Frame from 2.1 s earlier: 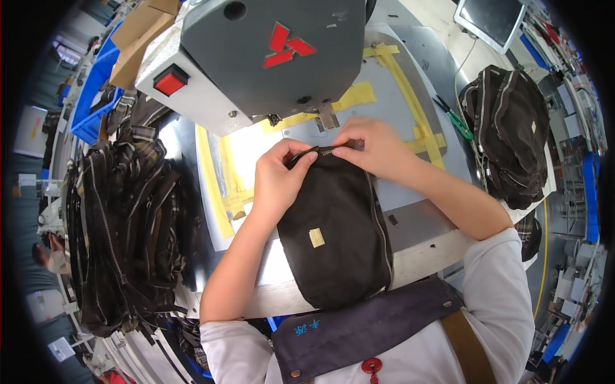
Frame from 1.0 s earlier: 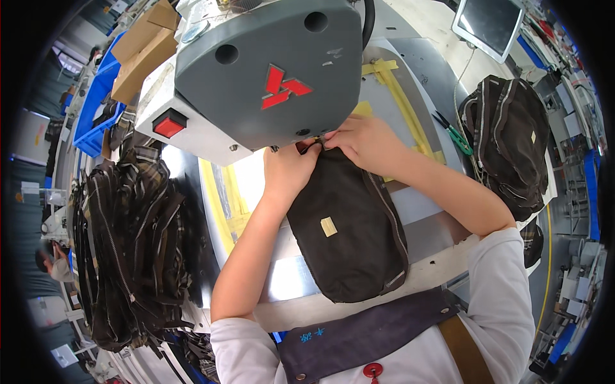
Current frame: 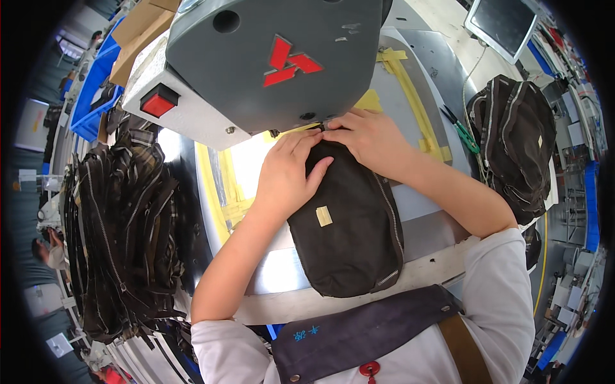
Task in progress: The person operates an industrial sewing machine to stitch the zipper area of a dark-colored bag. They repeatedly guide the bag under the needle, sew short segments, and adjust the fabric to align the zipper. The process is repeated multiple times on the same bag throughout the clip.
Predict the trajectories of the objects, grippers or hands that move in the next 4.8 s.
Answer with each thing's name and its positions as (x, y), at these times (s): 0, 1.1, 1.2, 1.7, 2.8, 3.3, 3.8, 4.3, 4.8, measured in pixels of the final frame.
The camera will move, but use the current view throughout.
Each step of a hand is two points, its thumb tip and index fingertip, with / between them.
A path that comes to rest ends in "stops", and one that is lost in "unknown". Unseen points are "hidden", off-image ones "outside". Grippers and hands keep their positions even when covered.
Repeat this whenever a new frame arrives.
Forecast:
left hand: (326, 162)/(318, 137) (333, 172)/(323, 142) (332, 172)/(324, 142) (330, 174)/(323, 141) (324, 175)/(319, 140) (322, 169)/(317, 136) (320, 163)/(315, 132) (326, 171)/(320, 141) (323, 167)/(317, 139)
right hand: (344, 139)/(332, 135) (345, 131)/(339, 131) (344, 132)/(339, 131) (354, 146)/(336, 134) (353, 146)/(337, 132) (352, 141)/(336, 126) (350, 139)/(337, 124) (357, 149)/(340, 132) (356, 147)/(340, 131)

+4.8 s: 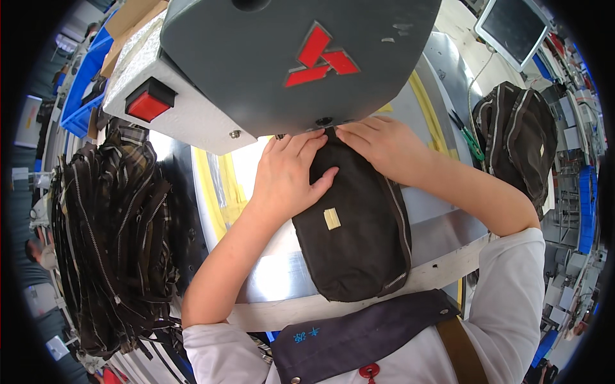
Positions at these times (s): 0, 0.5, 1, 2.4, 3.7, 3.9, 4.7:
dark zippered bag with cream label: (353, 222) (352, 217) (352, 217) (345, 267) (347, 273) (378, 269) (304, 233)
green thread snips: (467, 135) (467, 135) (467, 135) (454, 122) (425, 124) stops
left hand: (326, 170)/(321, 140) (325, 163)/(319, 134) (324, 161)/(319, 132) (331, 211)/(331, 200) (333, 220)/(328, 223) (337, 238)/(337, 244) (250, 208)/(240, 206)
right hand: (361, 149)/(345, 132) (359, 144)/(343, 125) (356, 142)/(340, 124) (455, 132)/(453, 123) (378, 230)/(378, 197) (386, 214)/(382, 194) (372, 190)/(372, 184)

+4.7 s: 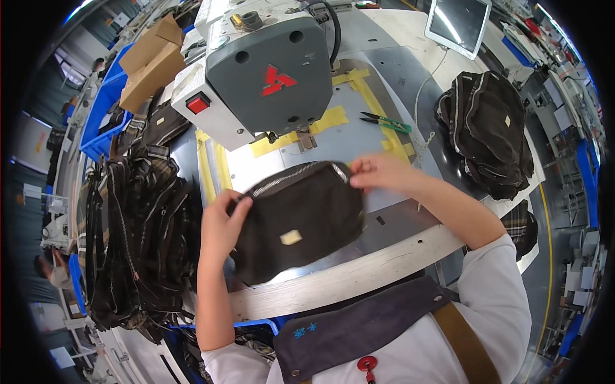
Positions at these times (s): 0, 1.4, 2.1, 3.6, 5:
dark zippered bag with cream label: (298, 221) (350, 226) (350, 231) (354, 231) (343, 228)
left hand: (254, 204)/(246, 203) (310, 172)/(310, 172) (311, 179)/(309, 176) (316, 183)/(316, 179) (315, 185)/(308, 177)
right hand: (349, 180)/(351, 178) (322, 167)/(322, 162) (322, 176)/(317, 170) (329, 171)/(328, 163) (325, 175)/(327, 171)

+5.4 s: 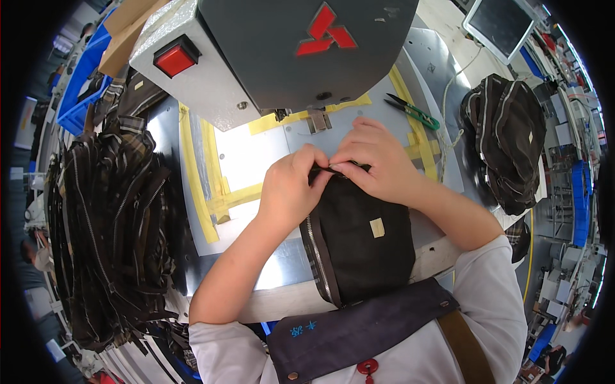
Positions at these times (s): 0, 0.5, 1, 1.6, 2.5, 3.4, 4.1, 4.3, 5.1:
dark zippered bag with cream label: (358, 238) (357, 237) (358, 236) (358, 237) (352, 232) (352, 230) (355, 222) (355, 213) (355, 199)
left hand: (326, 172)/(318, 160) (328, 169)/(321, 160) (325, 169)/(321, 160) (316, 177)/(327, 167) (326, 174)/(314, 174) (321, 172)/(313, 172) (307, 145)/(305, 143) (304, 137)/(299, 135) (296, 137)/(311, 126)
right hand: (340, 168)/(340, 164) (338, 169)/(339, 157) (340, 169)/(341, 163) (349, 180)/(347, 176) (331, 165)/(333, 155) (328, 159)/(332, 155) (329, 143)/(336, 140) (326, 134)/(333, 128) (322, 119)/(326, 112)

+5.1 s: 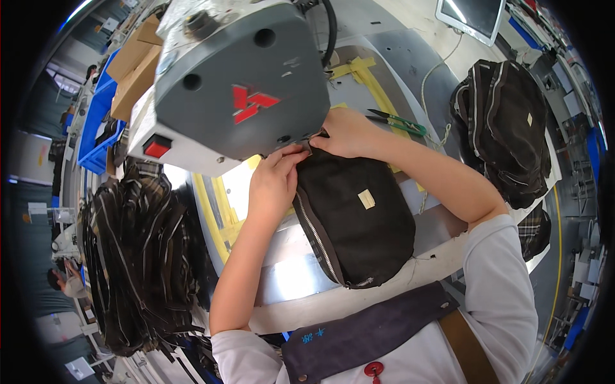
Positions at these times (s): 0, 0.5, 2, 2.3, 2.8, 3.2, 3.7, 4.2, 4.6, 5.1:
left hand: (291, 165)/(303, 153) (290, 168)/(301, 157) (322, 177)/(312, 153) (321, 184)/(310, 155) (313, 184)/(307, 158) (318, 183)/(308, 157) (318, 183)/(308, 157) (318, 182)/(306, 156) (314, 176)/(304, 151) (315, 177)/(305, 152)
right hand: (314, 144)/(318, 136) (315, 147)/(320, 139) (324, 141)/(326, 135) (333, 154)/(329, 148) (335, 162)/(331, 154) (334, 160)/(330, 151) (334, 158)/(332, 152) (334, 154)/(330, 148) (332, 147)/(328, 141) (334, 150)/(324, 137)

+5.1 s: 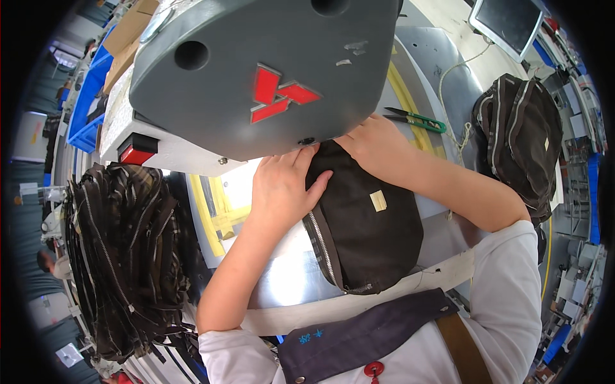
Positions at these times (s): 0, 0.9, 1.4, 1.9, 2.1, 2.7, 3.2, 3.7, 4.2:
dark zippered bag with cream label: (364, 217) (364, 224) (361, 215) (362, 217) (367, 217) (366, 270) (367, 267) (365, 267) (374, 269)
green thread snips: (417, 119) (417, 119) (417, 119) (417, 119) (417, 119) (417, 119) (423, 157) (349, 175) (367, 170)
left hand: (324, 175)/(315, 146) (322, 181)/(315, 152) (319, 172)/(310, 146) (321, 173)/(312, 146) (329, 174)/(319, 146) (325, 230)/(325, 211) (334, 222)/(328, 212) (334, 221)/(328, 211) (337, 219)/(337, 212)
right hand: (348, 147)/(338, 132) (349, 156)/(337, 138) (348, 146)/(337, 130) (348, 147)/(335, 131) (355, 146)/(341, 133) (382, 208)/(375, 195) (416, 158)/(417, 145) (350, 183)/(358, 168) (366, 213)/(363, 204)

